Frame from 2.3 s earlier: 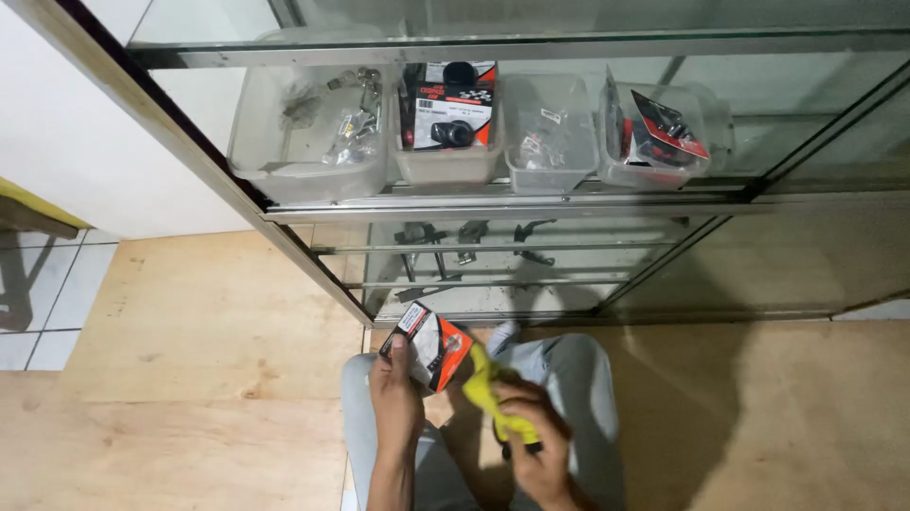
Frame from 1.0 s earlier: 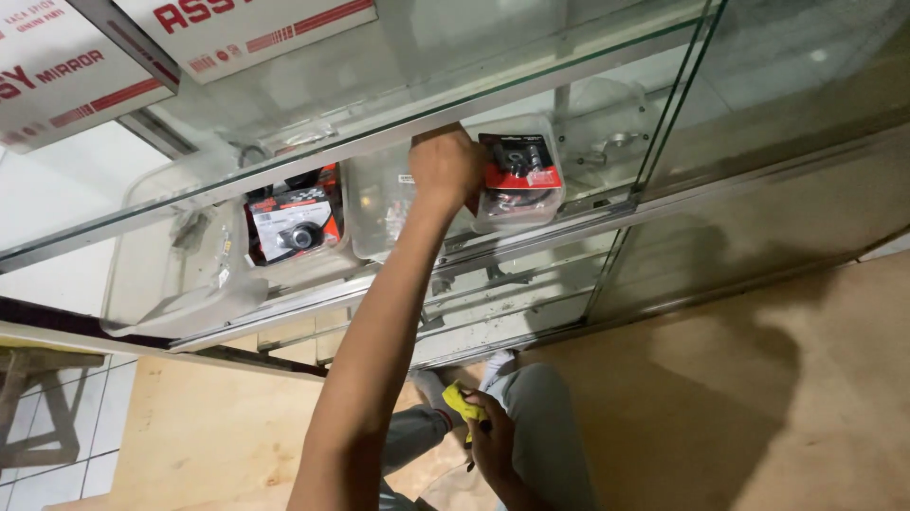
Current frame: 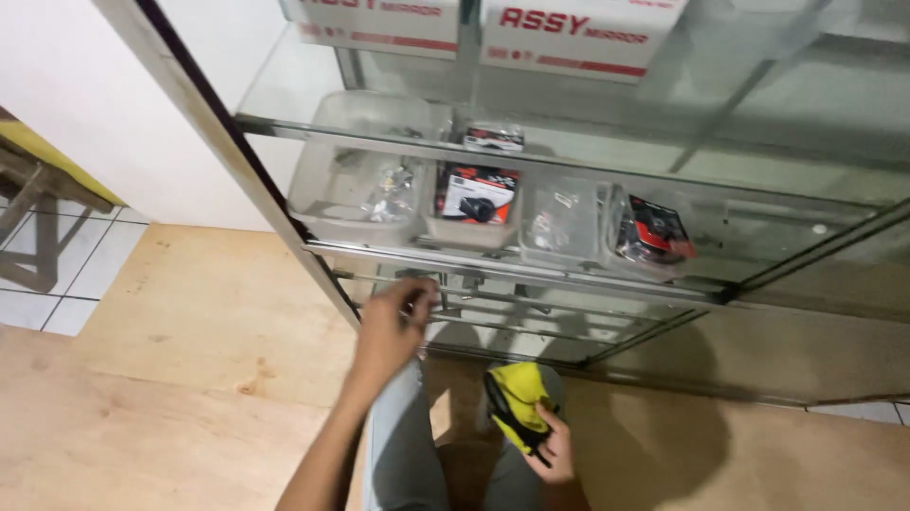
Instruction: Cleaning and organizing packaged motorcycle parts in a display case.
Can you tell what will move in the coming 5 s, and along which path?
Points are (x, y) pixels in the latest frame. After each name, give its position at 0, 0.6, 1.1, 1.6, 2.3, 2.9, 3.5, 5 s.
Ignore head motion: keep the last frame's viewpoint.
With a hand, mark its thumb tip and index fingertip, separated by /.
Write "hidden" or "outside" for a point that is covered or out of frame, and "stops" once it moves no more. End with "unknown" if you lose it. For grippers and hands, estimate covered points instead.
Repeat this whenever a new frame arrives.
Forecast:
yellow cloth with black trim: (519, 405) (568, 404) (568, 396) (565, 401) (451, 375) (469, 373) (484, 365) (461, 353)
orange and black part packet with white back: hidden hidden hidden (324, 252) (472, 311) (452, 336) (458, 335) hidden
left hand: (426, 303)/(435, 288) (397, 238)/(393, 212) (387, 199)/(384, 199) (296, 247)/(322, 217) (457, 333)/(463, 326) (432, 339)/(454, 341) (435, 333)/(465, 328) (447, 348)/(466, 347)
right hand: (538, 408)/(520, 395) (574, 425)/(572, 417) (585, 410)/(575, 404) (573, 412)/(564, 394) (456, 395)/(447, 382) (470, 406)/(462, 379) (486, 383)/(480, 365) (464, 374)/(456, 360)

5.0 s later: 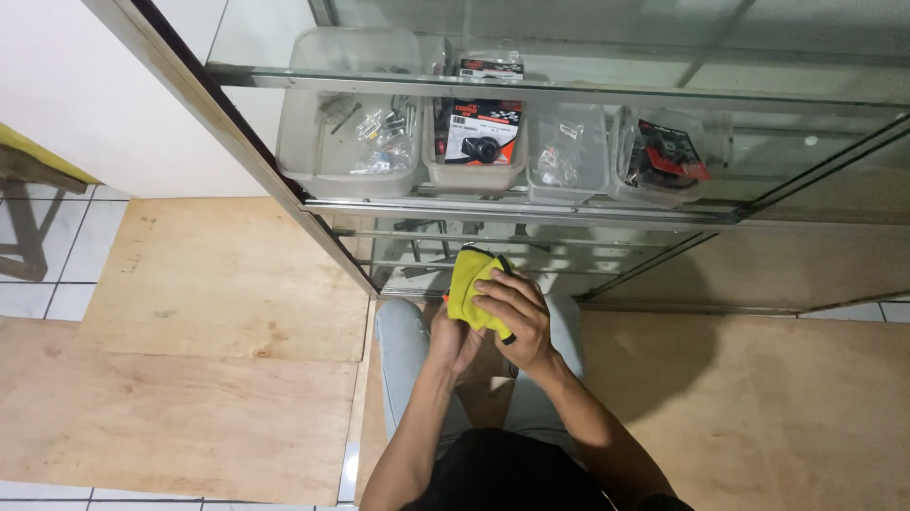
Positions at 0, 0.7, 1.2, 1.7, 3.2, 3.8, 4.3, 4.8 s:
yellow cloth with black trim: (476, 290) (505, 307) (489, 302) (470, 326) (518, 267) (524, 263) (501, 285) (462, 335)
orange and black part packet with white back: hidden (465, 286) (460, 281) (481, 276) (460, 302) (457, 302) (456, 306) (461, 281)
left hand: (452, 290)/(470, 286) (435, 281)/(465, 269) (446, 292)/(476, 281) (437, 291)/(473, 276) (437, 298)/(453, 281) (412, 300)/(445, 279) (418, 308)/(447, 289) (422, 302)/(458, 285)
right hand: (483, 308)/(472, 297) (520, 325)/(502, 310) (505, 350)/(489, 312) (478, 347)/(469, 342) (539, 274)/(521, 261) (543, 266)/(529, 256) (523, 326)/(507, 296) (481, 361)/(467, 350)

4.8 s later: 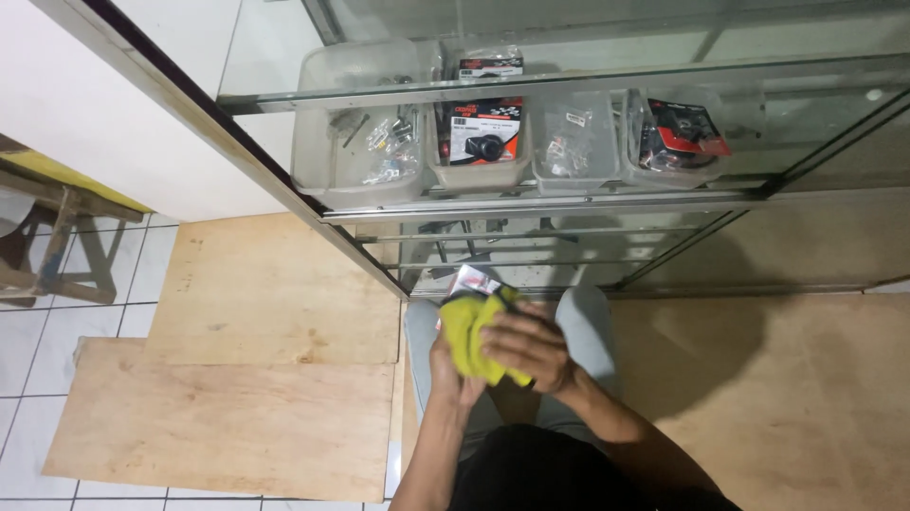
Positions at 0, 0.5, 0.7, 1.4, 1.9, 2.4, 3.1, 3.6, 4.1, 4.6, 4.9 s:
yellow cloth with black trim: (475, 336) (485, 337) (473, 329) (492, 298) (512, 277) (509, 317) (493, 357) (509, 300) (465, 337) (460, 349) (495, 276)
orange and black part packet with white back: (473, 284) (475, 283) (477, 283) (475, 326) (485, 321) (427, 297) (448, 299) (457, 308) (470, 284) (476, 286) (479, 321)
left hand: (436, 306)/(471, 288) (437, 308)/(468, 287) (440, 308)/(470, 288) (443, 311)/(472, 293) (444, 306)/(476, 296) (383, 303)/(408, 276) (414, 311)/(427, 275) (427, 320)/(453, 300) (458, 339)/(464, 316) (481, 347)/(466, 311) (488, 352)/(471, 301)
right hand: (495, 361)/(481, 351) (517, 376)/(498, 348) (501, 360)/(480, 331) (506, 314)/(492, 308) (533, 288)/(518, 279) (533, 317)/(511, 316) (516, 380)/(500, 376) (522, 331)/(507, 312) (479, 364)/(470, 356) (472, 370)/(464, 362) (506, 286)/(496, 284)

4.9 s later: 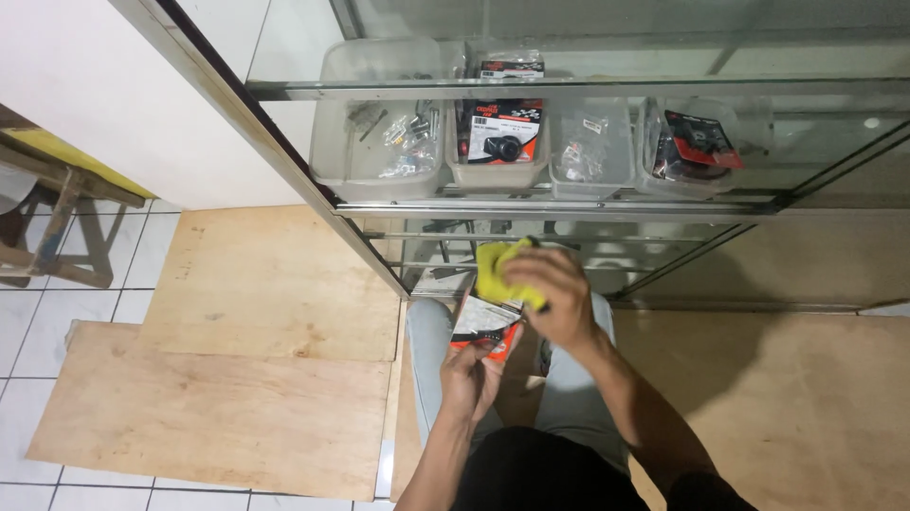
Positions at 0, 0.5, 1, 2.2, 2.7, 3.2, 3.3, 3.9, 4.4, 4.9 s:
yellow cloth with black trim: (505, 273) (504, 299) (504, 301) (492, 387) (544, 320) (493, 402) (490, 373) (543, 289) (535, 284) (522, 284)
orange and black part packet with white back: (485, 318) (462, 315) (454, 306) (459, 311) (464, 316) (456, 313) (464, 315) (477, 329) (484, 332) (487, 328)
left hand: (493, 349)/(478, 298) (469, 352)/(463, 323) (451, 332)/(458, 307) (446, 335)/(456, 323) (448, 334)/(454, 323) (442, 332)/(462, 312) (448, 336)/(458, 334) (463, 347)/(474, 326) (483, 353)/(490, 341) (494, 353)/(489, 327)
right hand: (515, 283)/(506, 281) (517, 307)/(501, 309) (518, 314)/(503, 310) (517, 401)/(486, 340) (549, 323)/(546, 306) (504, 418)/(486, 408) (487, 383)/(484, 378) (543, 288)/(549, 273) (532, 284)/(537, 272) (521, 288)/(522, 276)

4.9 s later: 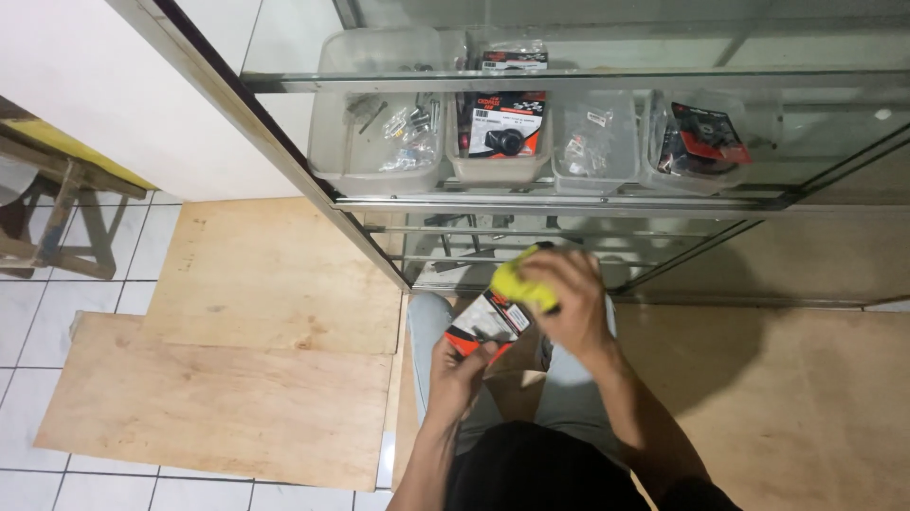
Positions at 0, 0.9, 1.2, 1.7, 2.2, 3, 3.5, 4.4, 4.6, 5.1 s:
yellow cloth with black trim: (522, 281) (502, 368) (532, 371) (524, 282) (500, 286) (485, 314) (497, 292) (505, 280) (513, 290) (523, 272)
orange and black part packet with white back: (486, 325) (478, 306) (463, 290) (484, 322) (486, 321) (466, 320) (483, 325) (494, 336) (486, 329) (488, 331)
left hand: (493, 350)/(488, 324) (428, 296)/(465, 259) (417, 264)/(454, 237) (456, 285)/(489, 272) (454, 292)/(483, 285) (443, 283)/(475, 281) (445, 294)/(483, 290) (463, 301)/(489, 293) (455, 293)/(486, 285) (455, 294)/(490, 282)
right hand: (521, 286)/(521, 273) (508, 373)/(489, 317) (542, 377)/(512, 352) (521, 300)/(516, 290) (501, 305)/(491, 295) (490, 353)/(483, 329) (493, 309)/(489, 300) (510, 332)/(502, 287) (518, 323)/(510, 297) (521, 296)/(518, 274)

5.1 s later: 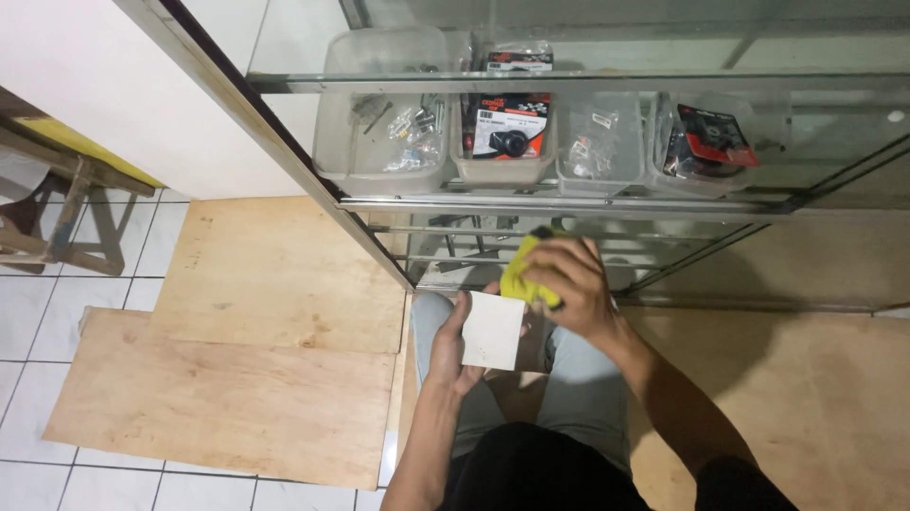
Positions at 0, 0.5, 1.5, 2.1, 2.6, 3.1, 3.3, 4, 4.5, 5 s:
yellow cloth with black trim: (529, 273) (539, 282) (520, 318) (516, 291) (507, 291) (494, 316) (512, 273) (500, 356) (513, 335) (530, 304)
orange and black part packet with white back: (492, 331) (492, 329) (481, 328) (489, 337) (501, 345) (497, 356) (500, 344) (477, 334) (481, 334) (484, 334)
left hand: (460, 293)/(495, 282) (461, 294)/(493, 282) (452, 294)/(485, 283) (458, 298)/(494, 285) (472, 306)/(501, 308) (471, 304)/(499, 316) (474, 303)/(508, 297) (453, 303)/(488, 289) (447, 304)/(485, 289) (443, 300)/(483, 286)
right hand: (526, 296)/(524, 274) (537, 299)/(532, 286) (518, 335)/(515, 328) (509, 320)/(510, 302) (503, 329)/(500, 304) (488, 340)/(490, 329) (507, 303)/(509, 275) (503, 391)/(494, 368) (521, 354)/(512, 345) (528, 322)/(521, 311)

